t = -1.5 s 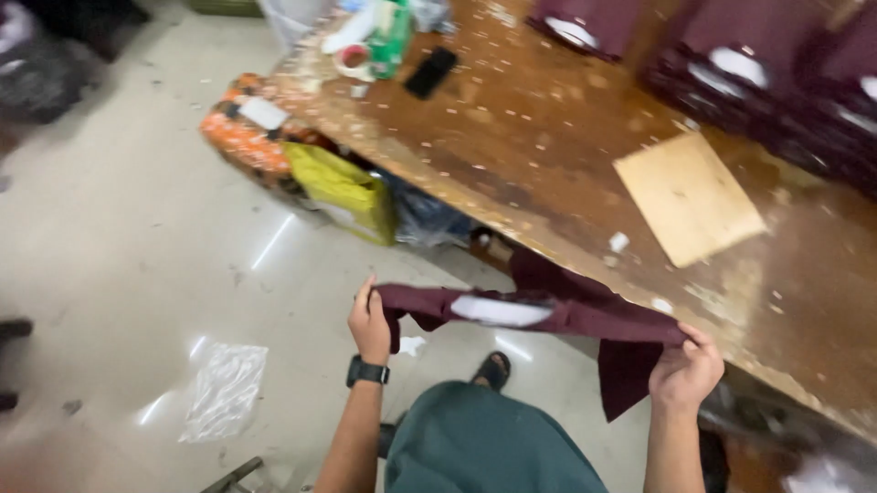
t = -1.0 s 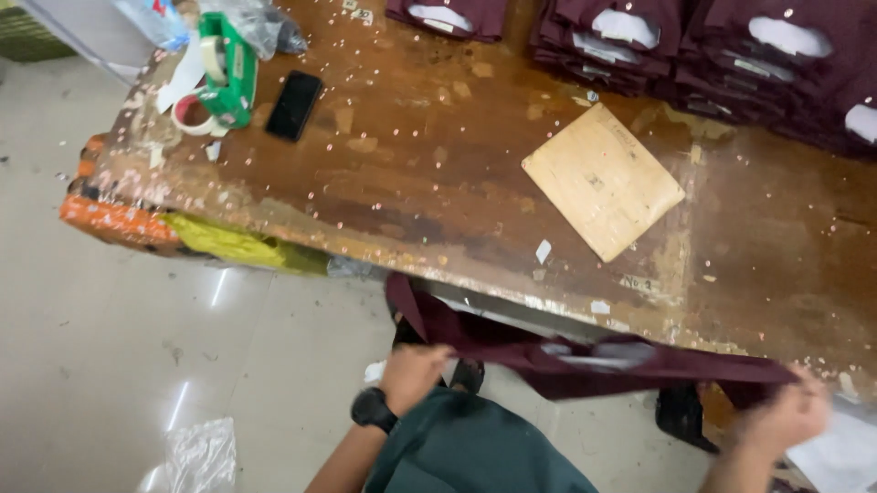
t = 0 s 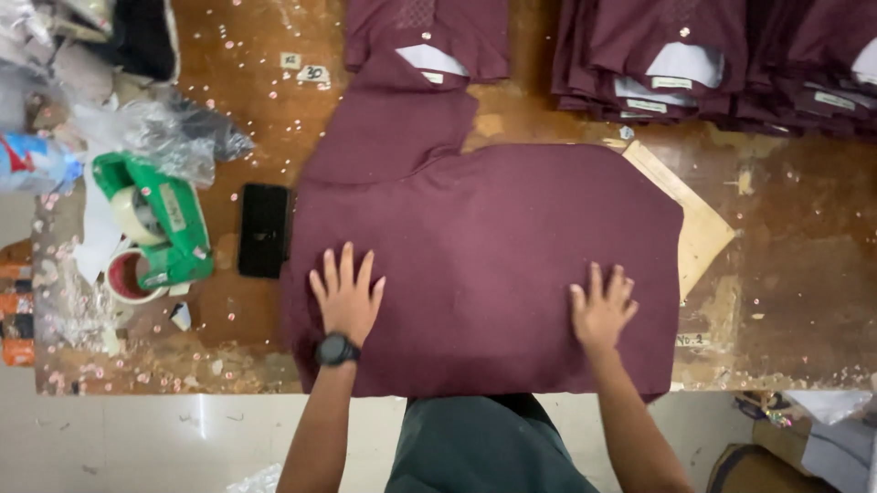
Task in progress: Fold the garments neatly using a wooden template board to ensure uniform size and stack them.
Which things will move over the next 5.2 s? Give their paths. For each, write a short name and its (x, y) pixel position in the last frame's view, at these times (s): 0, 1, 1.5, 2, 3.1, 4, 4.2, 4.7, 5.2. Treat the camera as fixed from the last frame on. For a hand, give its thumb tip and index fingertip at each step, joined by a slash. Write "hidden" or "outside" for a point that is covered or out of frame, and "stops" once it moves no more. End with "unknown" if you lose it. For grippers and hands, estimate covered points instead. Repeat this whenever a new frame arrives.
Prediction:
maroon shirt with patterned placket: (480, 267) (522, 263) (533, 268) (511, 280) (511, 280) (521, 304) (532, 277) (532, 274) (525, 255)
wooden template board: (692, 219) (703, 234) (769, 232) (775, 223) (379, 283) (307, 275) stops
left hand: (381, 281)/(372, 257) (597, 319)/(599, 294) (576, 323)/(584, 304) (372, 369)/(352, 349) (295, 374)/(281, 355) (358, 473)/(349, 460) (357, 378)/(326, 350) (431, 351)/(430, 328) (457, 337)/(459, 309)
right hand: (574, 289)/(592, 267) (711, 242)/(724, 236) (858, 277)/outside (832, 243)/outside (598, 407)/(617, 396) (662, 419)/(659, 413) (705, 360)/(714, 362) (522, 373)/(530, 352) (506, 344)/(514, 316)

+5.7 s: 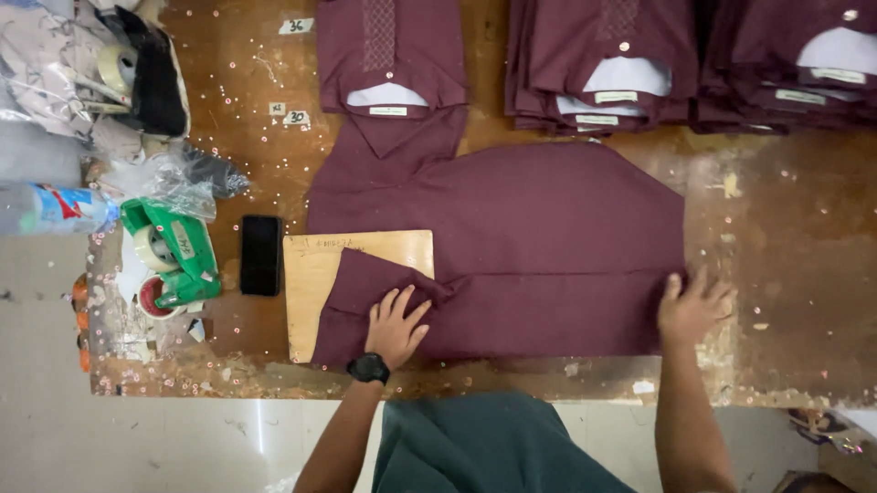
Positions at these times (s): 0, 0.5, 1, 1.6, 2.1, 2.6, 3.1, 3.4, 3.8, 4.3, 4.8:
maroon shirt with patterned placket: (500, 253) (503, 248) (488, 291) (495, 296) (484, 306) (489, 306) (493, 310) (482, 298) (477, 289) (454, 289) (450, 298)
left hand: (426, 323)/(426, 300) (347, 165)/(317, 157) (336, 326)/(329, 321) (341, 322)/(335, 315) (335, 337)/(333, 333) (446, 333)/(439, 301) (497, 343)/(482, 321) (592, 361)/(580, 335) (648, 385)/(655, 349) (594, 333)/(596, 332) (533, 358)/(520, 355)
right hand: (668, 276)/(697, 263) (583, 162)/(588, 137) (618, 302)/(613, 286) (609, 335)/(628, 323) (443, 308)/(441, 306) (478, 321)/(477, 298) (698, 291)/(718, 277) (624, 296)/(624, 268) (685, 254)/(695, 229) (602, 248)/(601, 232) (620, 304)/(596, 298)

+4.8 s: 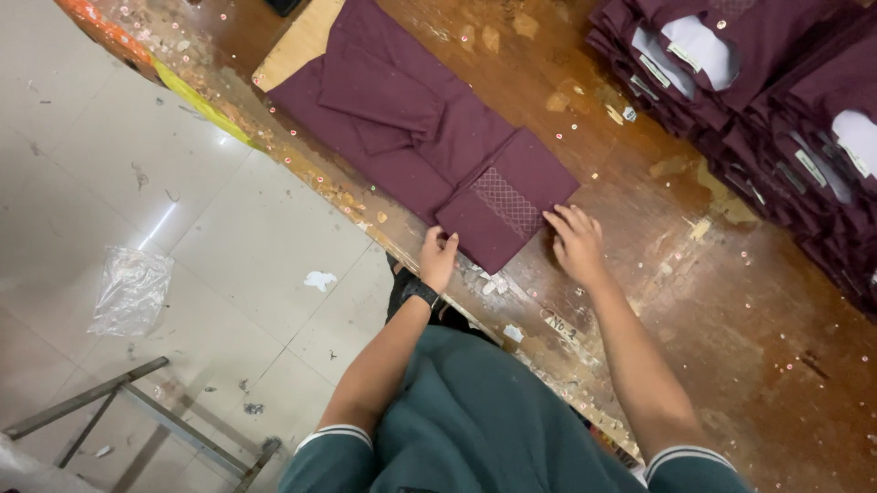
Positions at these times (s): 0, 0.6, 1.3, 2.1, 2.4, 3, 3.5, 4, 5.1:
maroon shirt with patterned placket: (425, 144) (418, 140) (321, 60) (310, 8) (369, 120) (373, 125) (370, 123) (387, 122) (439, 94)
wooden template board: (299, 44) (299, 44) (299, 44) (360, 60) (412, 203) (418, 201) (410, 215) (421, 214) (571, 254)
left hand: (452, 236)/(443, 232) (477, 275)/(476, 238) (266, 74)/(287, 89) (220, 98)/(216, 106) (331, 215)/(331, 201) (334, 192)/(328, 191) (327, 188)/(323, 185) (320, 120)/(315, 129) (381, 102)/(375, 96)
right hand: (556, 237)/(543, 213) (533, 226)/(521, 216) (277, 11)/outside (389, 2)/outside (460, 138)/(439, 123) (465, 136)/(464, 128) (460, 146)/(471, 139) (422, 209)/(420, 217) (488, 132)/(509, 139)

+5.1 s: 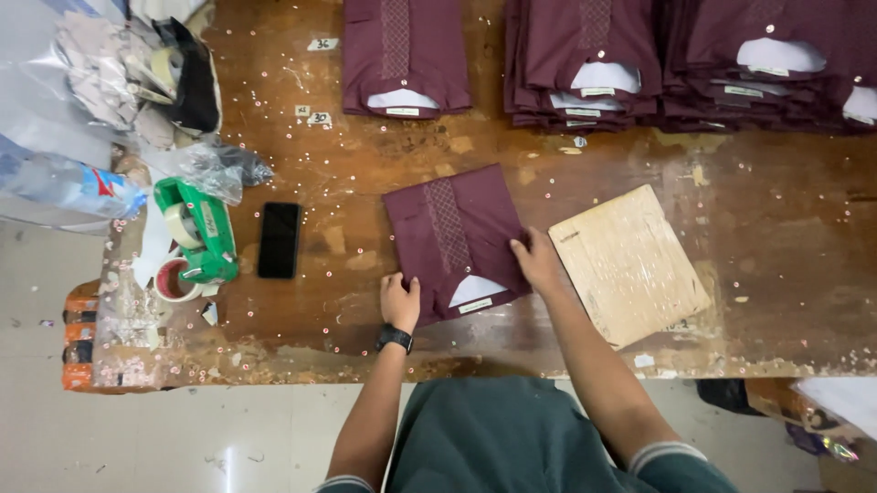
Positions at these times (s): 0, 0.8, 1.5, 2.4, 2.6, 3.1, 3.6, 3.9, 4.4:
maroon shirt with patterned placket: (456, 242) (588, 172) (619, 1) (592, 43) stops
left hand: (414, 278)/(402, 276) (543, 200)/(536, 175) (535, 96)/(523, 80) (484, 326)/(487, 300) (472, 355)/(472, 327) outside outside outside outside
right hand: (515, 241)/(529, 231) (613, 190)/(608, 166) (631, 151)/(646, 136) (516, 339)/(522, 299) (517, 340)/(523, 302) (475, 439)/(457, 415) outside outside outside

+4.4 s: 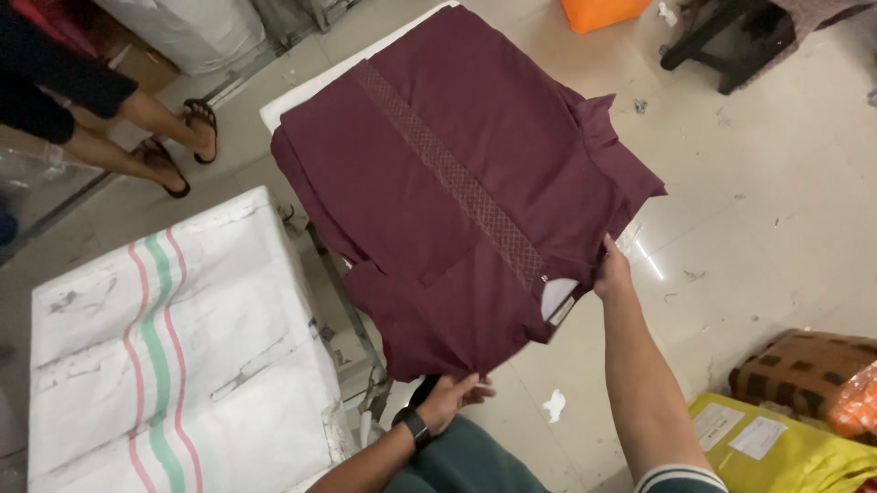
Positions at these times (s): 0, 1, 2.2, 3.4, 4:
maroon shirt with patterned placket: (452, 185) outside outside outside outside
left hand: (477, 373)/(488, 379) outside outside outside outside
right hand: (605, 233)/(593, 232) outside outside outside outside

